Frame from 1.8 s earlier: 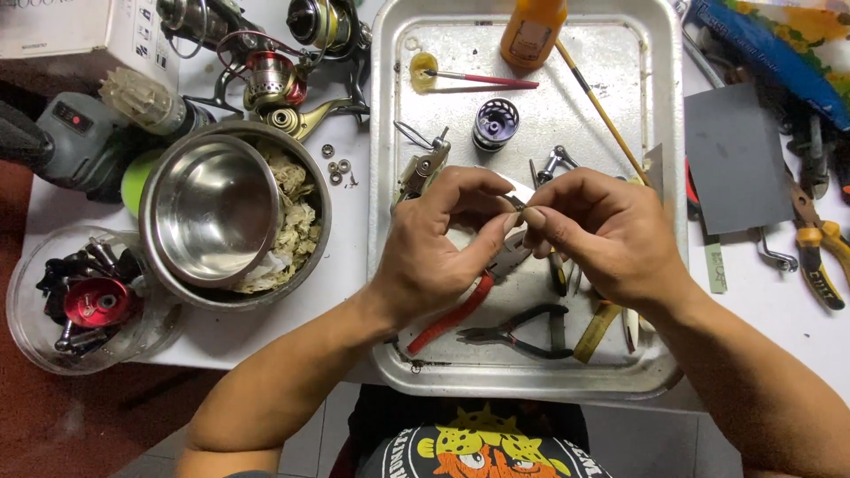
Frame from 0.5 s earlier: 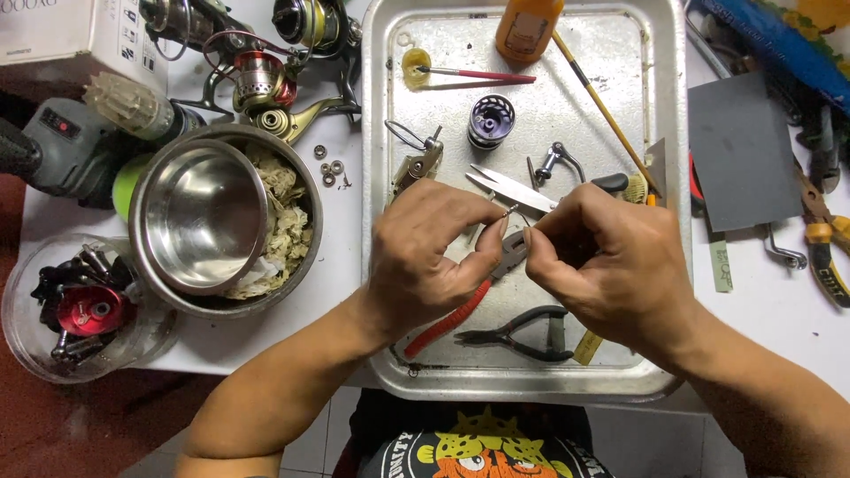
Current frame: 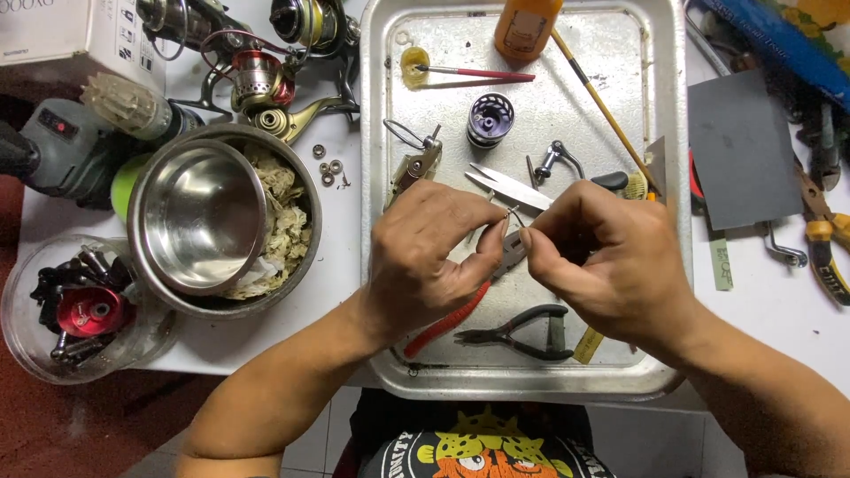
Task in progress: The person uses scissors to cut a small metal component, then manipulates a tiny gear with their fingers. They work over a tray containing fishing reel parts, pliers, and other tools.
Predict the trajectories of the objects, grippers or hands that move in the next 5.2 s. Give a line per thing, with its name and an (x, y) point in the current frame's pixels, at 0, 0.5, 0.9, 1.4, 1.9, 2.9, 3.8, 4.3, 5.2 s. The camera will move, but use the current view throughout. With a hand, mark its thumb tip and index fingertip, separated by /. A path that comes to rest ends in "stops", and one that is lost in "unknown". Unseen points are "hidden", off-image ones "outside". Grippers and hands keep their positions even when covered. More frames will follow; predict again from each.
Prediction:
small curved metal reel part with tiny gear: (515, 215) (506, 224) (508, 220) (509, 211) (512, 214) (522, 228) (522, 231) (526, 223) (520, 230)
left hand: (503, 222)/(502, 221) (495, 223)/(494, 225) (499, 229)/(498, 222) (499, 221)/(493, 221) (499, 222)/(497, 219) (513, 238)/(516, 225) (522, 249)/(523, 223) (526, 258)/(527, 211) (522, 246)/(524, 223)
right hand: (523, 238)/(543, 248) (516, 226)/(525, 233) (519, 228)/(519, 223) (519, 222)/(514, 224) (532, 219)/(525, 209) (531, 227)/(530, 225) (538, 237)/(537, 221) (544, 232)/(541, 220) (533, 236)/(534, 221)

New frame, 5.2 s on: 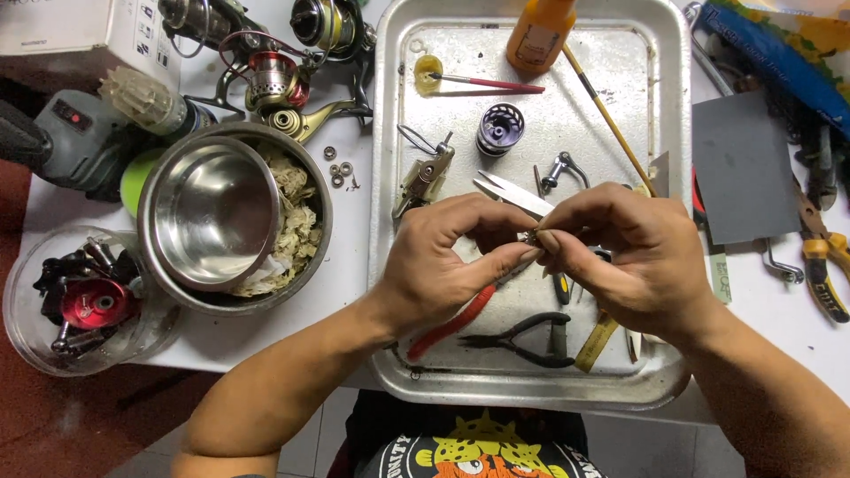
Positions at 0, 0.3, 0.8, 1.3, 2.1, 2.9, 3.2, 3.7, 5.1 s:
small curved metal reel part with tiny gear: (531, 238) (536, 242) (536, 244) (540, 256) (545, 235) (541, 259) (543, 256) (535, 246) (538, 235)
left hand: (533, 253)/(535, 231) (533, 255)/(532, 242) (531, 255)/(534, 238) (528, 269)/(531, 247) (527, 261)/(528, 245) (529, 273)/(534, 260) (530, 269)/(534, 257) (521, 254)/(527, 235) (529, 248)/(530, 233)
right hand: (543, 244)/(544, 229) (543, 245)/(548, 233) (540, 242)/(544, 241) (545, 248)/(546, 246) (576, 196)/(581, 198) (555, 257)/(554, 258) (561, 247)/(560, 251) (592, 224)/(595, 223) (549, 240)/(549, 241)

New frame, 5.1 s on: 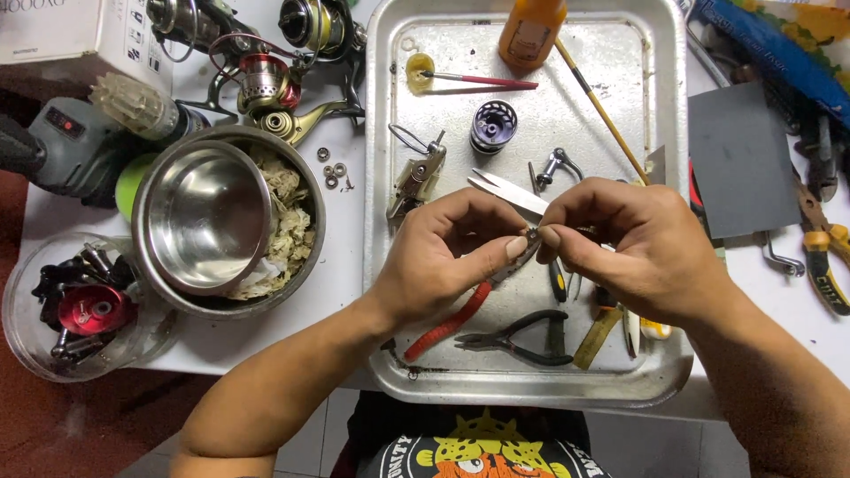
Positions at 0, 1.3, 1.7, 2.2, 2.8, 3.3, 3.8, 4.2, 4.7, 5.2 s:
small curved metal reel part with tiny gear: (531, 234) (532, 208) (551, 219) (556, 229) (525, 231) (514, 231) (502, 239) (511, 239) (511, 246) (506, 242)
left hand: (522, 248)/(523, 233) (501, 235)/(495, 234) (503, 235)/(489, 232) (501, 223)/(483, 204) (498, 226)/(481, 203) (499, 225)/(482, 202) (499, 233)/(481, 212) (505, 247)/(484, 224) (502, 242)/(484, 220) (498, 234)/(479, 219)
right hand: (544, 239)/(543, 239) (542, 229)/(542, 219) (565, 230)/(571, 205) (545, 224)/(551, 219) (531, 225)/(532, 230) (514, 237)/(519, 222) (537, 249)/(515, 204) (545, 249)/(542, 213) (498, 261)/(520, 228) (504, 266)/(517, 232)

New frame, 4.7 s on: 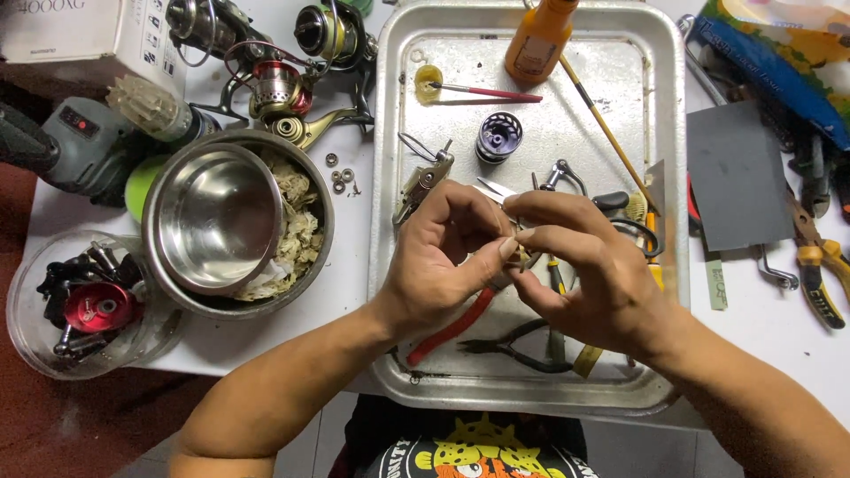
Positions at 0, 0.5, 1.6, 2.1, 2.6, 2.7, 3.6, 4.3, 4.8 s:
small curved metal reel part with tiny gear: (519, 252) (514, 248) (532, 227) (529, 243) (529, 245) (529, 246) (528, 257) (526, 257) (541, 279)
left hand: (510, 248)/(494, 226) (507, 241)/(489, 226) (518, 241)/(518, 230) (518, 246)/(519, 238) (514, 248)/(512, 248) (516, 252)/(514, 251) (519, 255)/(518, 248) (513, 264)/(521, 260) (528, 284)/(526, 283)
right hand: (505, 267)/(529, 235) (511, 272)/(526, 239) (550, 256)/(557, 236) (530, 269)/(527, 256) (529, 269)/(530, 259) (530, 272)/(531, 259) (522, 263)/(532, 236) (542, 253)/(541, 246) (550, 281)/(544, 282)

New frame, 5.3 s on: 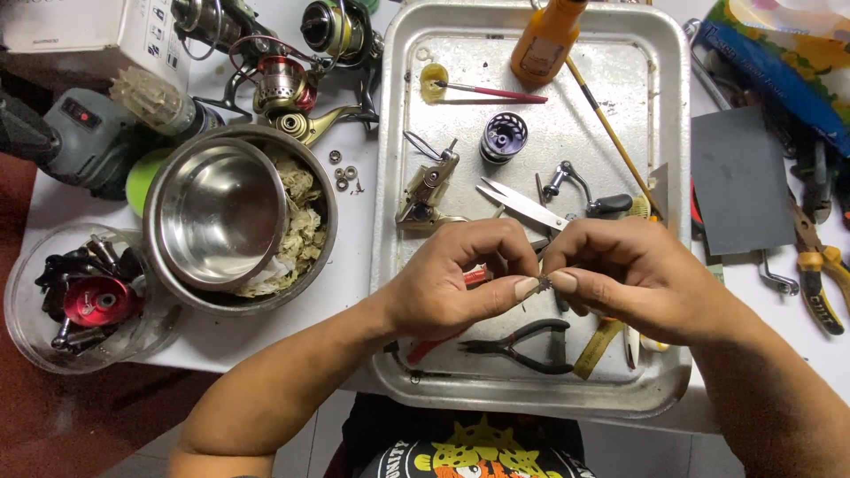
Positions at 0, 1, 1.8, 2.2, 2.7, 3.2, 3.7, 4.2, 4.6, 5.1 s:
small curved metal reel part with tiny gear: (543, 281) (500, 234) (523, 254) (522, 257) (527, 257) (536, 255) (534, 250) (537, 254) stops
left hand: (531, 284)/(527, 283) (492, 241)/(488, 237) (510, 260)/(513, 260) (511, 265)/(511, 265) (516, 267)/(514, 263) (525, 270)/(524, 263) (527, 259)/(529, 252) (530, 265)/(534, 255) stops
right hand: (556, 279)/(554, 288) (552, 284)/(593, 252) (526, 308)/(542, 282) (524, 321)/(534, 283) (543, 310)/(544, 292) (561, 299)/(564, 288) (558, 290)/(561, 279) (564, 295)/(565, 283) (563, 285)/(566, 274) (563, 283)/(562, 272)

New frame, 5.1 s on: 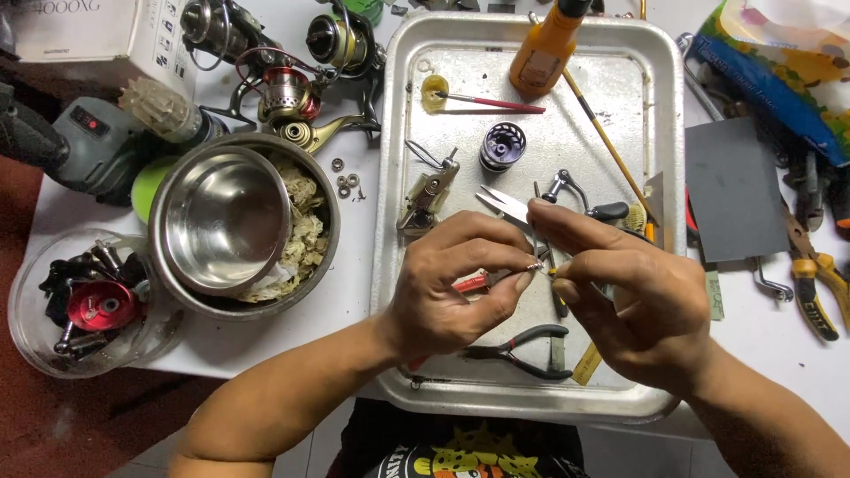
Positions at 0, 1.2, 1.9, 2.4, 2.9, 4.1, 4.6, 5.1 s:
right hand: (562, 288)/(561, 277) (563, 299)/(557, 283) (561, 300)/(559, 282) (561, 293)/(566, 279) (560, 302)/(569, 301) (575, 293)/(583, 279) (568, 294)/(576, 280) (561, 300)/(566, 286)

